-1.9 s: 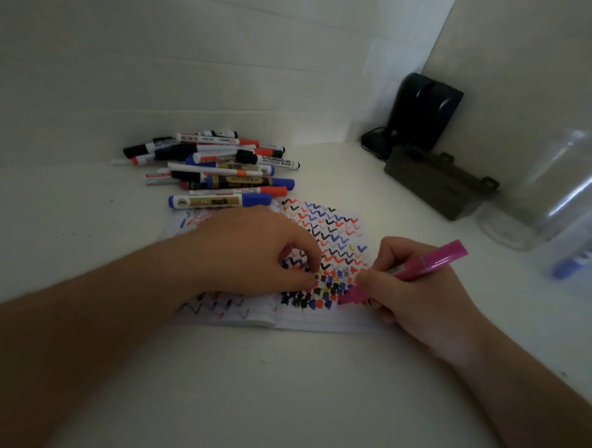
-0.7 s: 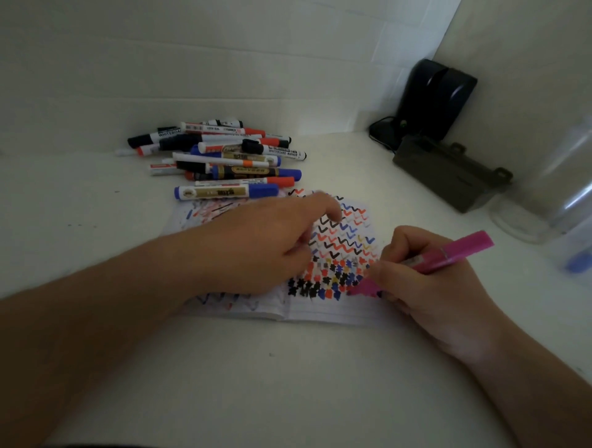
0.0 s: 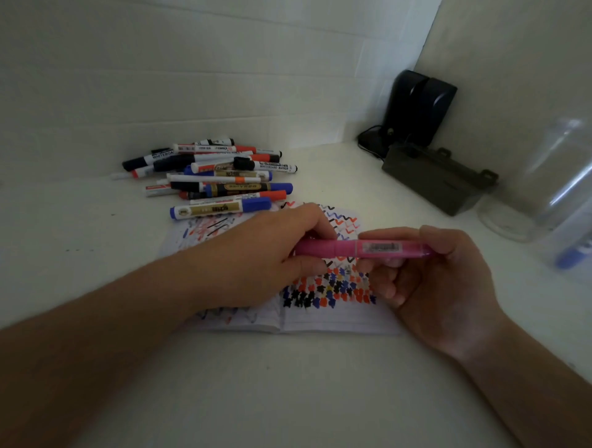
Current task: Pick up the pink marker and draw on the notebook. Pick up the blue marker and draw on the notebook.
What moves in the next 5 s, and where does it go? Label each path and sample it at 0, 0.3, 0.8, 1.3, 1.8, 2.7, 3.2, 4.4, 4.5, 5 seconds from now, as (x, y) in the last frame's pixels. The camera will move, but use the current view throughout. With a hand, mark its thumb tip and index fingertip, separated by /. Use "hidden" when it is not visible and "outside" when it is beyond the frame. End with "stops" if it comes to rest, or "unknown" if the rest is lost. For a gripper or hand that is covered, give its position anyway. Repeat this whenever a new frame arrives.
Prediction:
pink marker: (356, 248) (354, 237) (351, 242) (491, 251) outside hidden hidden hidden hidden hidden
white and gold blue marker: (218, 209) (218, 209) (218, 209) (218, 209) (227, 206) (241, 201) (260, 204) (430, 197) (439, 217) (410, 271)
blue marker cap: (256, 204) (256, 204) (256, 204) (256, 204) (259, 204) (265, 204) (293, 204) (315, 228) (318, 239) (326, 257)
left hand: (330, 261)/(338, 243) (333, 220)/(339, 237) (344, 240)/(342, 241) (495, 249)/(493, 244) outside (271, 202)/(281, 195) (261, 205)/(257, 197) (350, 233)/(348, 201) (341, 261)/(343, 225) (342, 276)/(351, 247)
right hand: (413, 235)/(361, 246) (397, 229)/(372, 234) (391, 230)/(361, 234) (526, 238)/(514, 248) outside (415, 312)/(413, 307) (288, 220)/(289, 178) (399, 189)/(393, 184) (425, 220)/(401, 221) (352, 280)/(375, 291)

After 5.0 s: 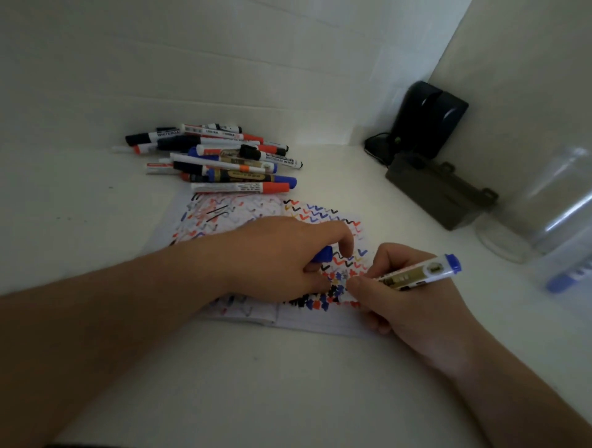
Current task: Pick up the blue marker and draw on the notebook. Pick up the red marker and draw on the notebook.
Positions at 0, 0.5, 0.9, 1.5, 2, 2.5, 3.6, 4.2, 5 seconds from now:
white and gold blue marker: (407, 277) (399, 280) (399, 281) (410, 250) (404, 248) (370, 241) outside hidden hidden
blue marker cap: (323, 255) (323, 255) (322, 256) (324, 241) (325, 241) (329, 230) outside hidden hidden
slim white and red marker: (240, 188) (240, 188) (240, 188) (240, 188) (240, 188) (240, 188) (240, 188) (252, 187) (270, 186)
red marker cap: (276, 188) (276, 188) (276, 188) (276, 188) (276, 188) (276, 188) (276, 188) (285, 187) (299, 187)
left hand: (338, 276)/(351, 247) (338, 275)/(350, 247) (337, 276)/(351, 247) (330, 248)/(337, 239) (333, 249)/(340, 241) (331, 237)/(332, 233) outside (298, 191)/(310, 194) (268, 183)/(259, 180)
right hand: (348, 280)/(371, 294) (349, 282)/(374, 296) (347, 281)/(369, 295) (408, 244)/(386, 241) (415, 245)/(375, 242) (384, 238)/(373, 246) outside outside (316, 222)/(310, 180)

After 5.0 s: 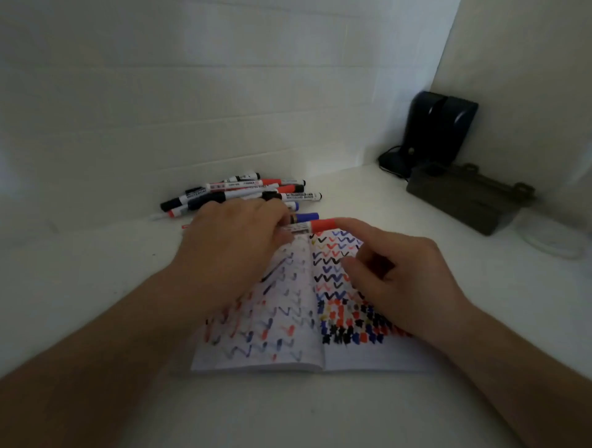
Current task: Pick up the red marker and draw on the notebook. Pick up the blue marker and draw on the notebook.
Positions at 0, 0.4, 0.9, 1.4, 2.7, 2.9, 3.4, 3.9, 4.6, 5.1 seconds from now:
slim white and red marker: (296, 227) (389, 252) (379, 269) (464, 303) (452, 303) (461, 294) (439, 277) (411, 276) outside outside
red marker cap: (324, 224) (337, 258) hidden hidden hidden hidden (347, 284) (461, 232) outside (574, 226)
left hand: (294, 229)/(285, 226) (380, 276)/(371, 233) (381, 281)/(365, 272) (364, 315)/(368, 310) (365, 311)/(366, 307) (356, 297)/(371, 289) (358, 294)/(367, 277) (386, 277)/(383, 280) (457, 256)/(467, 248) (448, 290)/(451, 291)
right hand: (347, 259)/(334, 220) (375, 235)/(370, 255) (368, 260)/(350, 249) (405, 321)/(435, 320) (399, 319)/(421, 330) (399, 312)/(430, 323) (468, 282)/(422, 271) (425, 280)/(406, 276) outside outside

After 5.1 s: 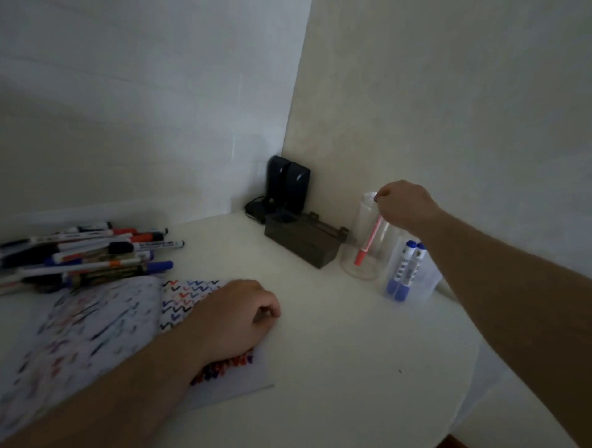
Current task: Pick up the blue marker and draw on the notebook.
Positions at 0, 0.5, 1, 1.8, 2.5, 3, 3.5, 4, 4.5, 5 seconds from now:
slim white and red marker: (372, 235) (358, 250) stops
black and gold blue marker: (120, 272) (129, 271) (150, 276) (222, 284) (282, 327) (283, 324) (282, 326) (284, 308) (252, 315) (288, 282)
blue marker cap: (159, 267) (159, 266) (178, 280) (175, 312) (171, 340) (174, 339) (174, 338) (186, 313) (204, 325) (254, 283)
left hand: (277, 316)/(280, 316) (110, 271)/(109, 267) (149, 276)/(143, 266) (192, 309)/(203, 296) (200, 348)/(209, 342) (199, 351)/(207, 346) (201, 352)/(208, 347) (187, 323)/(191, 306) (201, 334)/(214, 316) (237, 315)/(234, 313)
right hand: (383, 203)/(375, 204) (193, 287)/(181, 277) (180, 294)/(175, 238) (191, 294)/(187, 285) (232, 341)/(254, 346) (233, 341)/(257, 346) (232, 345)/(256, 351) (256, 318)/(256, 309) (259, 319)/(240, 312) (308, 281)/(301, 293)

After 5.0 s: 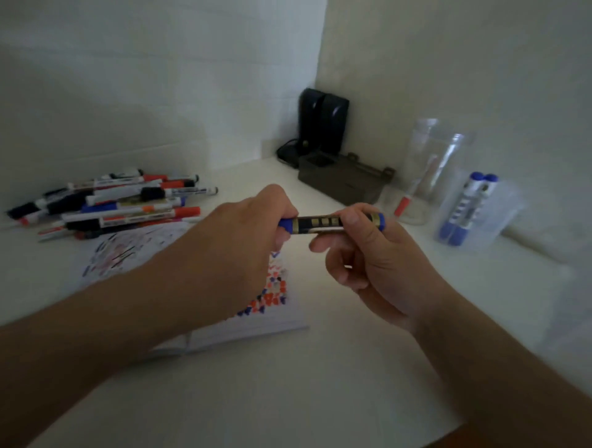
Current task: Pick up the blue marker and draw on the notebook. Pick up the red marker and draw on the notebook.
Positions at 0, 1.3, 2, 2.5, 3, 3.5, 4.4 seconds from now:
black and gold blue marker: (324, 224) hidden hidden hidden hidden hidden (470, 222)
blue marker cap: (286, 224) hidden hidden hidden hidden hidden (471, 243)
red whiteboard marker with gold label: (148, 217) (163, 215) (148, 211) (214, 228) (249, 230) (260, 233) (319, 269)
red marker cap: (187, 212) (187, 211) (191, 212) (200, 222) (210, 234) (222, 247) hidden
left hand: (270, 258)/(267, 256) (154, 209)/(163, 202) (127, 205)/(123, 199) (185, 219)/(198, 208) (231, 240)/(218, 244) (235, 248)/(227, 240) (241, 284)/(266, 273)
right hand: (347, 214)/(339, 231) (398, 166)/(398, 153) (248, 223)/(241, 208) (222, 232)/(225, 224) (217, 217)/(227, 229) (241, 219)/(219, 207) (277, 287)/(298, 289)

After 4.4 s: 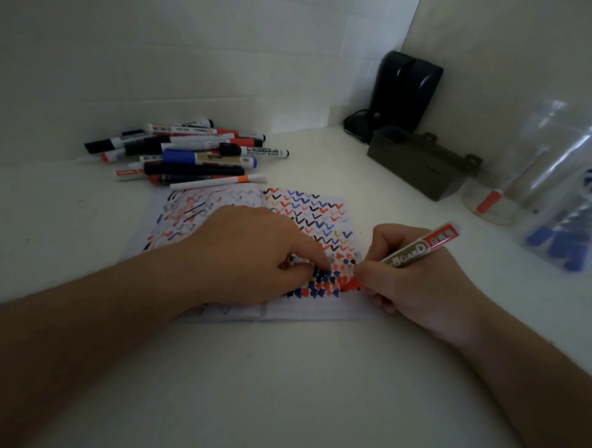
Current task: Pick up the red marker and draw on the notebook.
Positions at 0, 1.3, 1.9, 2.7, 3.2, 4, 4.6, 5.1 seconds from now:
red whiteboard marker with gold label: (402, 258) (424, 237) (392, 235) (518, 316) outside (411, 249) (409, 255) (416, 228)
red marker cap: hidden hidden (313, 238) hidden hidden (313, 245) (312, 246) (317, 220)
left hand: (320, 259)/(345, 252) (323, 260)/(347, 255) (317, 244)/(323, 231) (519, 307)/(487, 314) (368, 143)/(402, 133) (342, 269)/(342, 257) (344, 268)/(344, 258) (322, 231)/(327, 225)
right hand: (354, 269)/(378, 275) (370, 246)/(394, 248) (415, 233)/(358, 230) (549, 317)/(518, 317) outside (356, 267)/(381, 274) (356, 271)/(379, 278) (397, 218)/(392, 220)

